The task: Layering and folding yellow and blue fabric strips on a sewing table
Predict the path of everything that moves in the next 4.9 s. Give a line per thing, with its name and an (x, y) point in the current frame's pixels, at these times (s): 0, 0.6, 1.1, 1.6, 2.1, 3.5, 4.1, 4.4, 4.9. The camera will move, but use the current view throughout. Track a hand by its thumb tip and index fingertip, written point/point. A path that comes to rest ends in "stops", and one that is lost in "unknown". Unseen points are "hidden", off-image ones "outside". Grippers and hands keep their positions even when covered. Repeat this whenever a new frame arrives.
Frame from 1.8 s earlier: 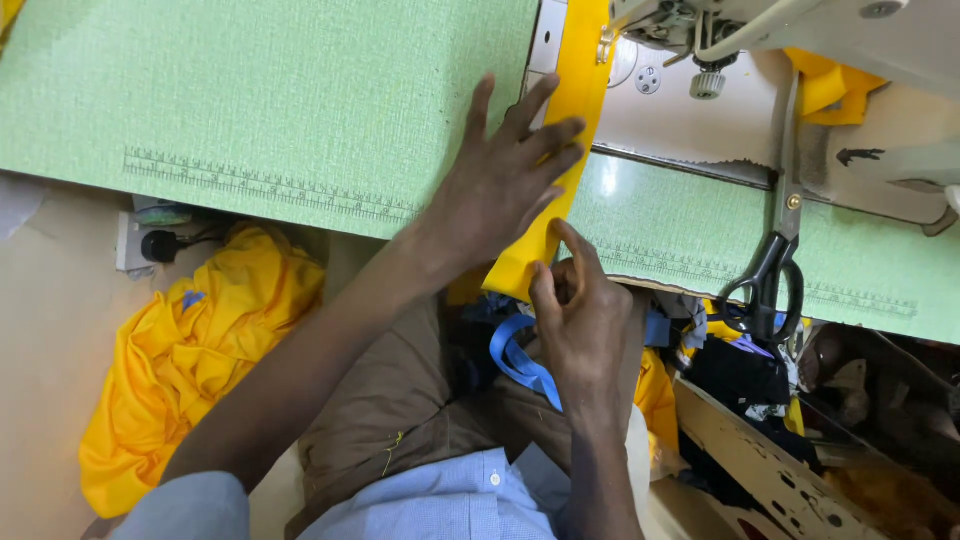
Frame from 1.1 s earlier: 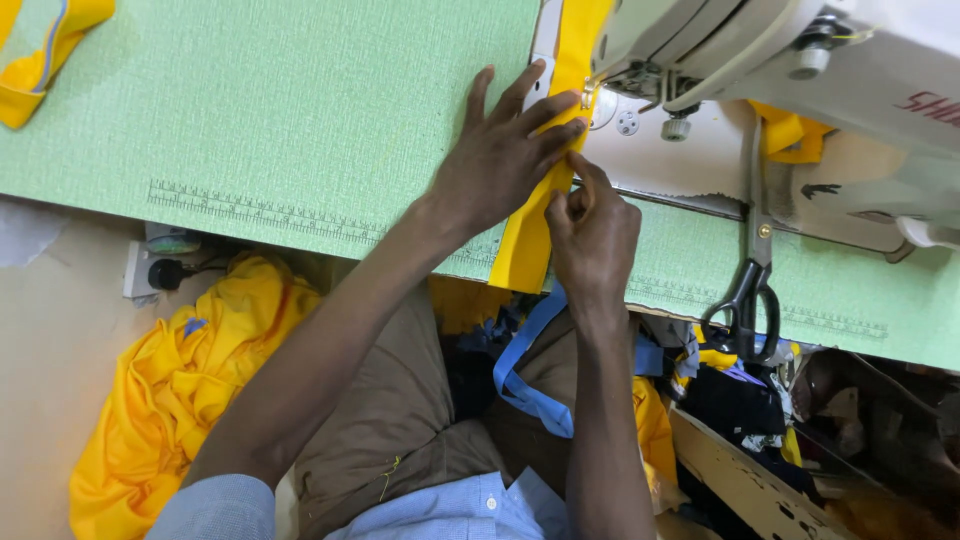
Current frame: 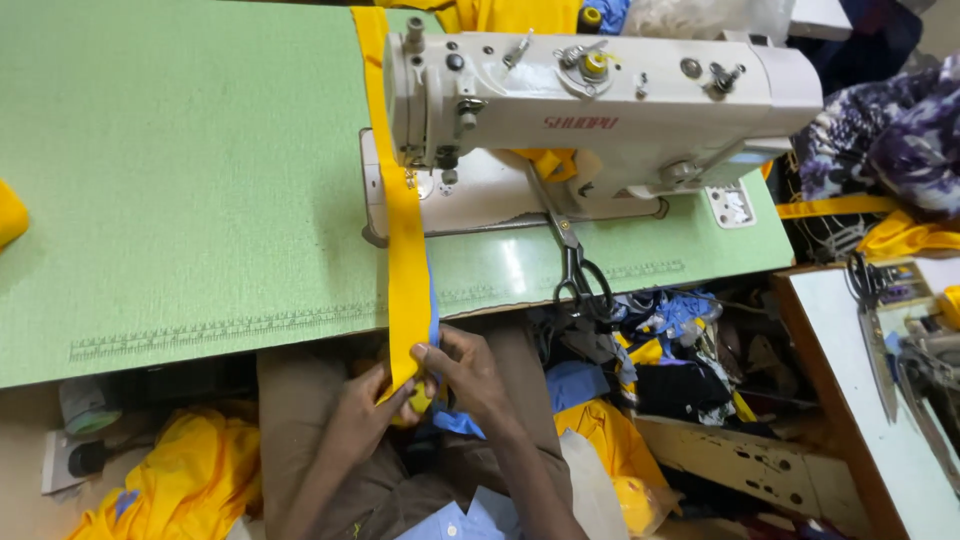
wide yellow fabric strip: (406, 255) (399, 265) (388, 270) (390, 255) (400, 269) (392, 273) (391, 278) (402, 268) (404, 271)
narrow blue fabric strip: (435, 318) (431, 318) (437, 308) (428, 280) (435, 284) (412, 306) (415, 316) hidden hidden
left hand: (412, 384)/(406, 389) (389, 378)/(386, 376) (369, 380)/(363, 375) (379, 380)/(373, 372) (411, 368)/(411, 363) (421, 358)/(417, 361) (386, 341)/(391, 341) (411, 352)/(410, 348) (410, 354)/(408, 360)
right hand: (412, 351)/(411, 360) (430, 368)/(430, 381) (481, 415)/(478, 414) (407, 373)/(415, 339) (434, 344)/(437, 337) (413, 384)/(412, 391) (406, 345)/(413, 343) (416, 347)/(421, 342) (415, 330)/(415, 322)

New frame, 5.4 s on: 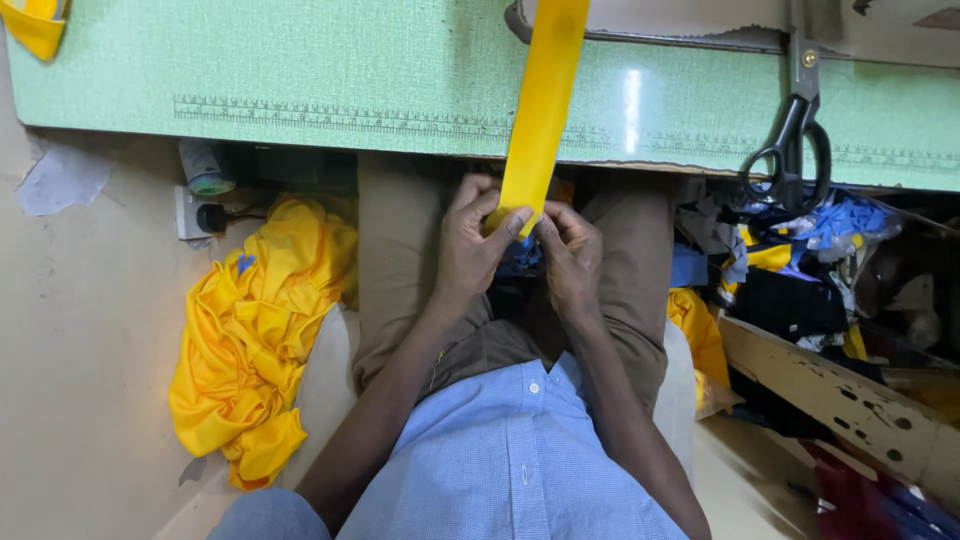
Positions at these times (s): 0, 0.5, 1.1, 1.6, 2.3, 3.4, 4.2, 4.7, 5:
wide yellow fabric strip: (545, 105) (549, 105) (549, 124) (553, 109) (569, 66) (570, 3) (586, 8) outside outside
narrow blue fabric strip: hidden hidden hidden hidden (554, 223) (575, 163) (589, 124) stops
left hand: (527, 208)/(520, 215) (533, 212)/(525, 230) (537, 207)/(524, 233) (536, 180)/(528, 142) (580, 123)/(593, 20) (565, 76)/(599, 6) outside outside outside
right hand: (530, 212)/(524, 204) (540, 215)/(533, 209) (545, 217)/(533, 207) (552, 223)/(540, 218) (544, 210)/(557, 195) (578, 74)/(582, 28) outside outside outside

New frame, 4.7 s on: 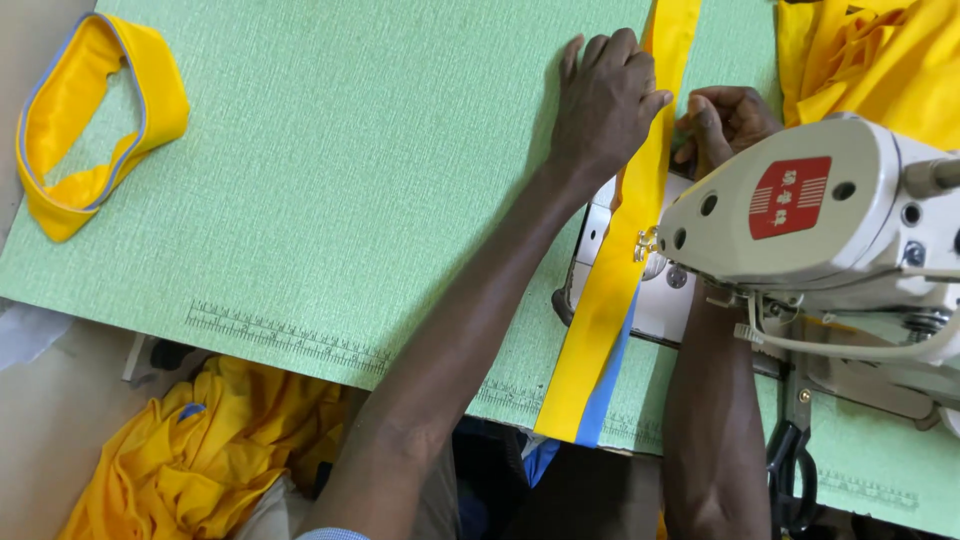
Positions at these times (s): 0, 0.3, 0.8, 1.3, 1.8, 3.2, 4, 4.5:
wide yellow fabric strip: (621, 255) (619, 255) (626, 253) (623, 253) (626, 250) hidden (567, 405) (584, 440)
narrow blue fabric strip: (603, 393) (603, 393) (603, 393) (603, 393) (603, 393) (603, 393) (584, 431) (629, 505)
left hand: (667, 98)/(646, 86) (675, 102)/(667, 105) (642, 101)/(674, 49) (647, 99)/(673, 46) (643, 106)/(667, 74) unknown
right hand: (704, 98)/(700, 104) (689, 98)/(675, 107) (703, 116)/(719, 101) (710, 111)/(714, 100) (672, 103)/(673, 79) (661, 399)/(647, 384) (547, 483)/(537, 490) outside

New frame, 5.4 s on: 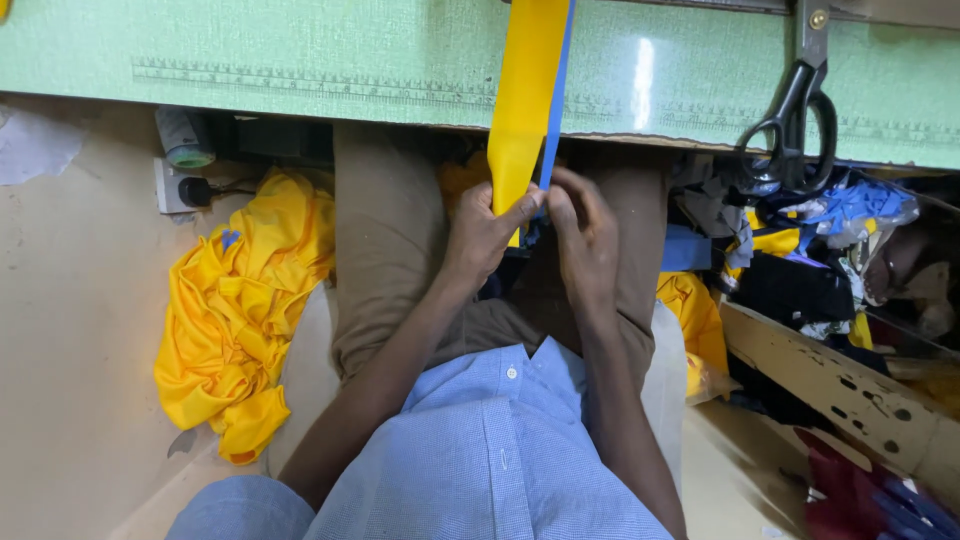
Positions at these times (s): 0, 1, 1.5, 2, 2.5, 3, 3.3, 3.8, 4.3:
wide yellow fabric strip: (525, 90) (547, 79) (542, 83) (554, 56) (545, 42) (548, 1) outside outside (538, 44)
narrow blue fabric strip: (555, 120) hidden hidden hidden hidden (523, 164) (535, 110) (551, 94) (580, 108)
left hand: (544, 196)/(533, 205) (539, 159)/(534, 181) (537, 176)/(515, 206) (551, 81)/(549, 33) (560, 70)/outside (547, 41)/outside (543, 42)/outside outside (481, 171)/(481, 148)
right hand: (556, 192)/(551, 176) (537, 161)/(538, 155) (542, 198)/(535, 187) (534, 199)/(529, 198) (522, 192)/(535, 178) (531, 105)/(538, 67) (542, 40)/(545, 2) outside (542, 198)/(553, 185)

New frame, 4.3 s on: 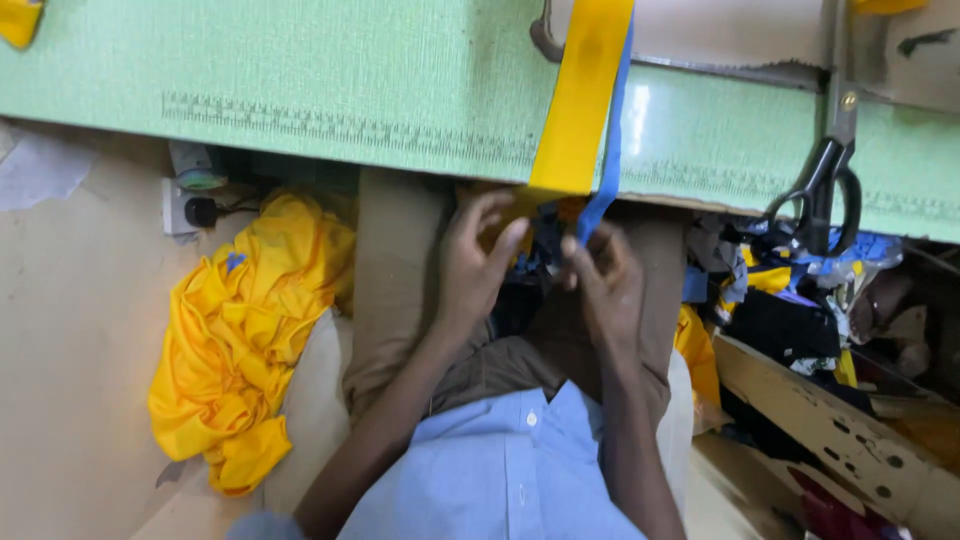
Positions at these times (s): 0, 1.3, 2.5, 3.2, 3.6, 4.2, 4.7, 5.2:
wide yellow fabric strip: (582, 98) (563, 128) (585, 116) (586, 113) (589, 123) (596, 67) (599, 31) (605, 23)
narrow blue fabric strip: (612, 158) (586, 165) hidden hidden (570, 247) (585, 178) (590, 180) (628, 71)
left hand: (515, 218)/(514, 192) (569, 248)/(558, 261) (572, 217)/(563, 225) (552, 222)/(533, 202) (604, 151)/(627, 54) (586, 100)/(612, 46) (589, 73)/(614, 26) (607, 89)/(640, 5)
right hand: (568, 242)/(578, 228) (586, 213)/(569, 204) (568, 204)/(568, 195) (565, 228)/(563, 219) (559, 251)/(576, 247) (569, 176)/(581, 145) (599, 84)/(599, 60) (620, 99)/(632, 77)

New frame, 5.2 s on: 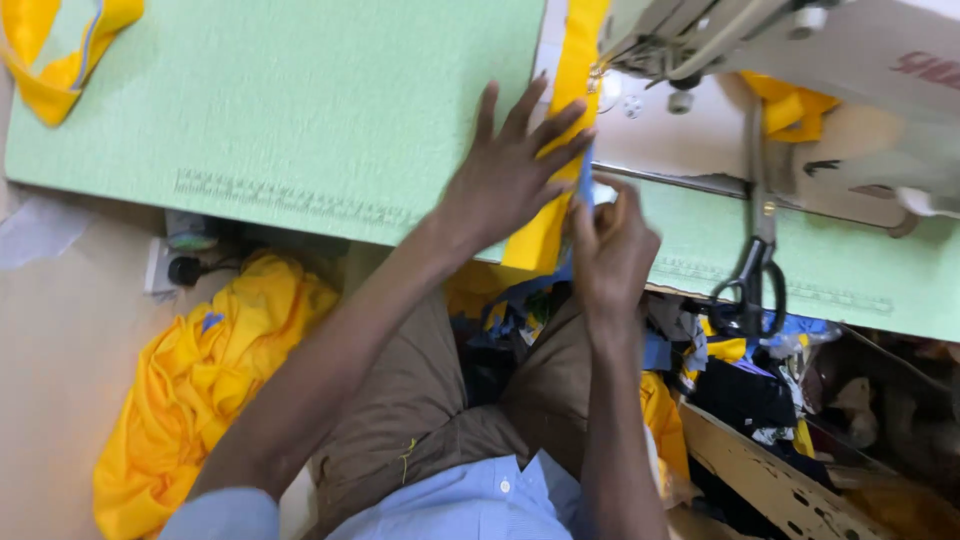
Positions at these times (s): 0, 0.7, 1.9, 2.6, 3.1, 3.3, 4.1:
wide yellow fabric strip: (566, 143) (554, 163) (544, 221) (531, 229) (538, 227) (542, 230) (546, 240)
narrow blue fabric strip: (585, 180) (570, 233) (578, 250) (554, 273) (558, 255) (558, 262) hidden
left hand: (569, 192)/(593, 132) (509, 301)/(514, 292) (498, 306)/(501, 299) (541, 320)/(536, 307) (539, 315)/(533, 315) (545, 302)/(542, 302) (544, 310)/(527, 328)
right hand: (579, 203)/(588, 187) outside (548, 306)/(552, 311) (521, 368)/(527, 367) (544, 298)/(550, 294) (539, 301)/(545, 293) (536, 317)/(531, 305)

